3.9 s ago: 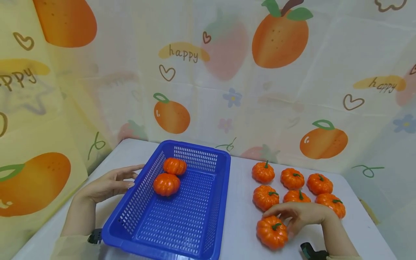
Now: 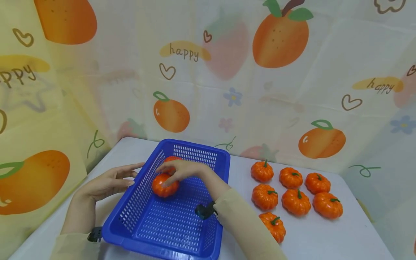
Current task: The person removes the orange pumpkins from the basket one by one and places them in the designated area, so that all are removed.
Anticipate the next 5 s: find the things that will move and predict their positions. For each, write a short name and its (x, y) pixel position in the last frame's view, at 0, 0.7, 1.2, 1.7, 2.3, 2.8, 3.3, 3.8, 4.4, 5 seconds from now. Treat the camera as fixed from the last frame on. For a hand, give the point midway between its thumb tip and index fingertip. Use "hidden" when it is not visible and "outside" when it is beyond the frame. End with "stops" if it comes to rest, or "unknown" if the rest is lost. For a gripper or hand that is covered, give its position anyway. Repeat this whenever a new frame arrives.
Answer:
small orange pumpkin: (165, 186) (170, 196) (173, 196) (167, 176) (180, 138) (200, 133) (219, 133) (263, 139) (293, 158) (309, 182)
right hand: (156, 178) (167, 195) (168, 195) (162, 177) (177, 137) (195, 131) (217, 131) (257, 137) (288, 156) (303, 180)

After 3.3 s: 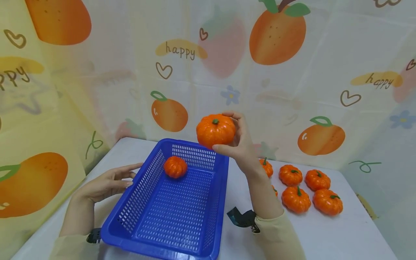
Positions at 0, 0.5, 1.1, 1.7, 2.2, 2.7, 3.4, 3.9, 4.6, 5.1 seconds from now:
small orange pumpkin: (216, 132) (260, 137) (291, 155) (308, 179) (307, 208) (305, 221) (306, 229) (309, 232) stops
right hand: (215, 130) (254, 135) (287, 153) (302, 178) (303, 204) (306, 219) (307, 226) (308, 223) (310, 220) (313, 215)

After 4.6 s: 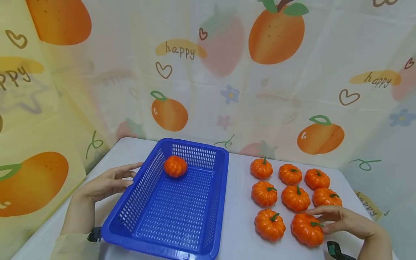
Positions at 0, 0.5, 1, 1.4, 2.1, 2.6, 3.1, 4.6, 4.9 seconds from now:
right hand: (310, 218) (313, 213) (301, 194) (265, 172) (209, 140) (177, 137) (169, 143) (170, 167) (170, 164)

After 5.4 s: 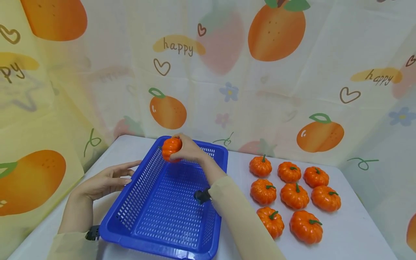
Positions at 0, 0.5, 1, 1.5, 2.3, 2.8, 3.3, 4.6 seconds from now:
small orange pumpkin: (172, 149) (171, 133) (179, 122) (198, 117) (262, 118) (305, 131) hidden (342, 223)
right hand: (167, 148) (168, 130) (179, 120) (195, 115) (260, 116) (301, 127) unknown

